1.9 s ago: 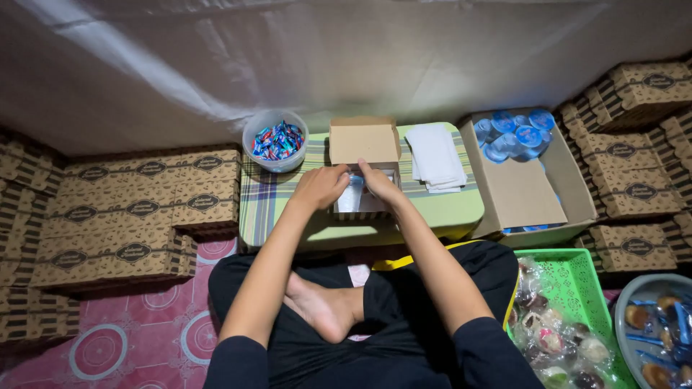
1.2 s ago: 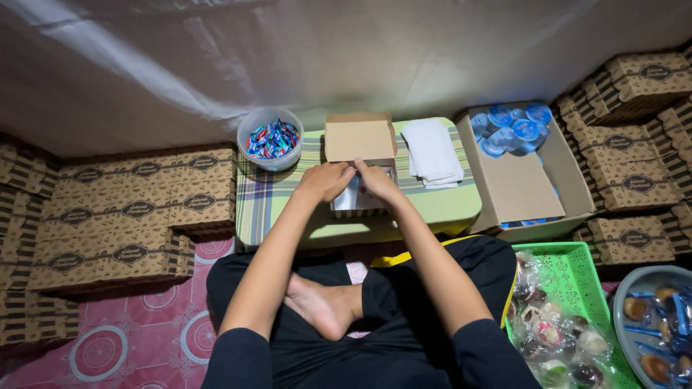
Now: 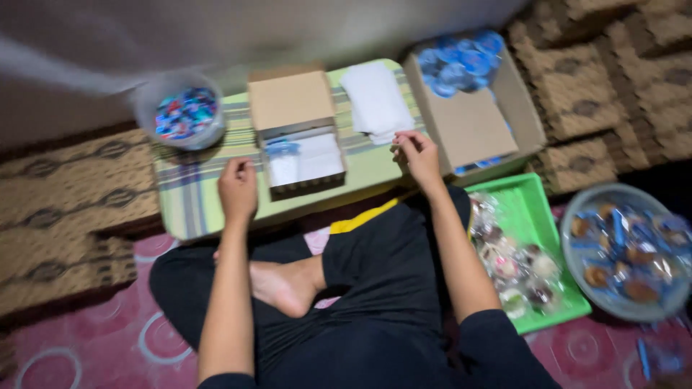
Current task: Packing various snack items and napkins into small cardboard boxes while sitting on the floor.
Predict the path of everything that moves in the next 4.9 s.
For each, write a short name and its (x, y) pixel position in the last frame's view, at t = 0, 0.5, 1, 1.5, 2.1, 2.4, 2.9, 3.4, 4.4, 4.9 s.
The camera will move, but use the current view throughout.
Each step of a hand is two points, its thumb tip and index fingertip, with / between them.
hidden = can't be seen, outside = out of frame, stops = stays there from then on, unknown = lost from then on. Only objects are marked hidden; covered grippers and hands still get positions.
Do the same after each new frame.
chocolate cake in clear wrap: hidden hidden (503, 256) (530, 197) (389, 176) (332, 189) (317, 197) (319, 200) (324, 205) (335, 207)
left hand: (259, 165)/(260, 163) (276, 164)/(277, 163) (262, 165)/(264, 163) (257, 168)/(257, 168) (338, 197)/(323, 174) (321, 188)/(317, 182) (300, 191)/(303, 197) (303, 193)/(295, 209) (305, 199)/(304, 202) (315, 207)/(319, 206)
right hand: (404, 152)/(405, 147) (496, 228)/(501, 219) (483, 249)/(506, 220) (516, 211)/(538, 193) (379, 200)/(389, 158) (331, 211)/(330, 170) (338, 178)/(323, 177) (339, 178)/(326, 175) (303, 224)/(324, 182) (307, 229)/(339, 176)

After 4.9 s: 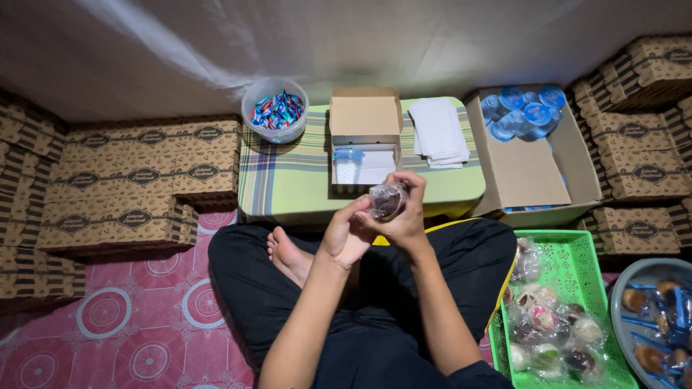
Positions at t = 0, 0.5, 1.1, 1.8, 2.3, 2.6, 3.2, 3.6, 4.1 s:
chocolate cake in clear wrap: (386, 200) (385, 192) (386, 190) (372, 194) (386, 169) (389, 163) (384, 179) stops
left hand: (368, 197)/(372, 196) (377, 205)/(381, 189) (380, 202)/(377, 178) (372, 196)/(359, 173) (381, 184)/(391, 152) (379, 173)/(397, 148) (371, 184)/(389, 170) (376, 194)/(383, 172) (372, 199)/(380, 173)
right hand: (357, 215)/(396, 172) (365, 207)/(386, 170) (385, 202)/(387, 165) (376, 211)/(379, 177) (379, 187)/(398, 160) (380, 175)/(396, 150) (378, 185)/(389, 172) (379, 192)/(385, 177) (379, 195)/(386, 177)

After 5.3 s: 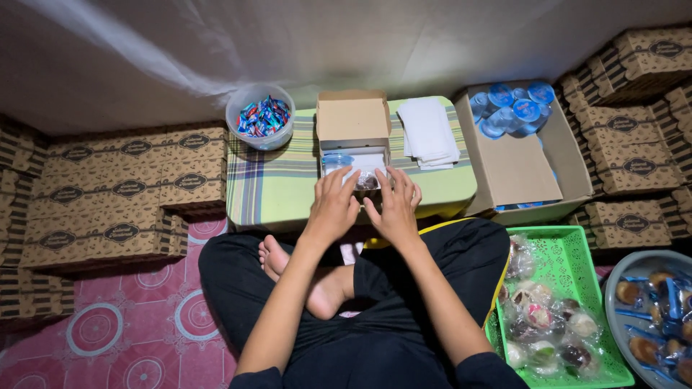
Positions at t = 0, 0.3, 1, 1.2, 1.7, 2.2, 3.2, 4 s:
bun in blue vanilla packet: hidden hidden (653, 314) (651, 311) (646, 304) (615, 236) (356, 188) (371, 156)
left hand: (351, 198)/(359, 172) (336, 191)/(327, 162) (296, 186)/(295, 175) (287, 187)/(288, 176) (282, 183)/(285, 175) (289, 189)/(289, 182) (335, 183)/(336, 180) (349, 149)/(346, 143)
right hand: (366, 199)/(375, 171) (381, 202)/(393, 174) (634, 298)/(637, 289) (625, 316)/(633, 307) (627, 293)/(641, 291) (632, 245)/(622, 230) (383, 179)/(376, 178) (393, 155)/(396, 148)

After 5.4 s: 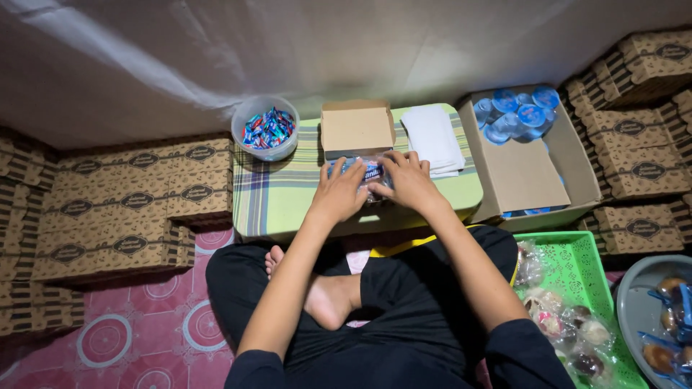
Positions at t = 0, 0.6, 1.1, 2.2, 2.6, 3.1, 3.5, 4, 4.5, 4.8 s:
small patterned cardboard snack box: (359, 160) (359, 160) (360, 166) (362, 177) stops
left hand: (364, 189)/(363, 168) (332, 178)/(335, 163) (331, 157)/(319, 147) (329, 168)/(324, 146) (331, 201)/(329, 174) (331, 208)/(330, 183) (332, 209)/(331, 186) (332, 212)/(330, 189) (342, 188)/(335, 167) (357, 184)/(350, 162)
right hand: (373, 185)/(381, 162) (393, 168)/(395, 155) (390, 155)/(397, 140) (401, 165)/(401, 144) (397, 197)/(398, 172) (396, 202)/(397, 181) (397, 203)/(397, 181) (396, 205)/(395, 185) (385, 193)/(391, 169) (364, 190)/(367, 167)

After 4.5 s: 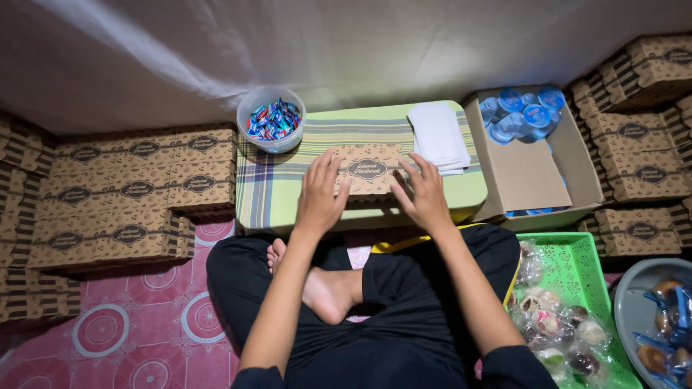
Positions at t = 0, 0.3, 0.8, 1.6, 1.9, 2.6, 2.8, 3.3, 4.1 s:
left hand: (348, 178)/(341, 157) (362, 175)/(356, 152) (362, 199)/(352, 161) (342, 193)/(334, 171) (337, 193)/(327, 172) (336, 195)/(330, 175) (336, 194)/(330, 175) (337, 191)/(328, 175) (333, 134)/(325, 114)
right hand: (391, 185)/(398, 160) (369, 182)/(373, 158) (373, 200)/(374, 166) (395, 192)/(392, 173) (395, 187)/(405, 164) (394, 180)/(404, 165) (393, 180)/(403, 165) (413, 180)/(410, 183) (416, 178)/(418, 177)

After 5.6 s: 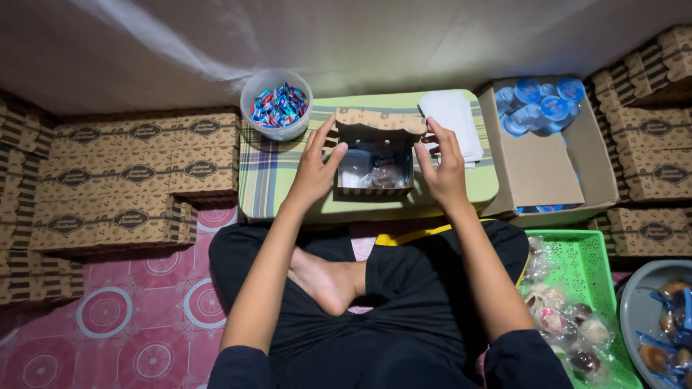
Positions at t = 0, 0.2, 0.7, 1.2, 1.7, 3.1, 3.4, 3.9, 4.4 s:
small patterned cardboard snack box: (374, 158) (374, 157) (374, 155) (377, 166) (377, 168) (370, 163) (372, 165) (372, 163) (357, 169)
left hand: (344, 143)/(334, 114) (341, 138)/(334, 117) (331, 137)/(337, 106) (337, 184)/(345, 157) (344, 196)/(347, 168) (357, 188)/(354, 172) (349, 182)/(339, 165) (346, 179)/(333, 158) (328, 184)/(310, 175)
right hand: (418, 144)/(430, 117) (410, 136)/(429, 108) (427, 125)/(424, 96) (418, 180)/(410, 154) (415, 193)/(408, 170) (394, 186)/(391, 172) (399, 179)/(393, 175) (401, 171)/(410, 153) (391, 183)/(400, 164)

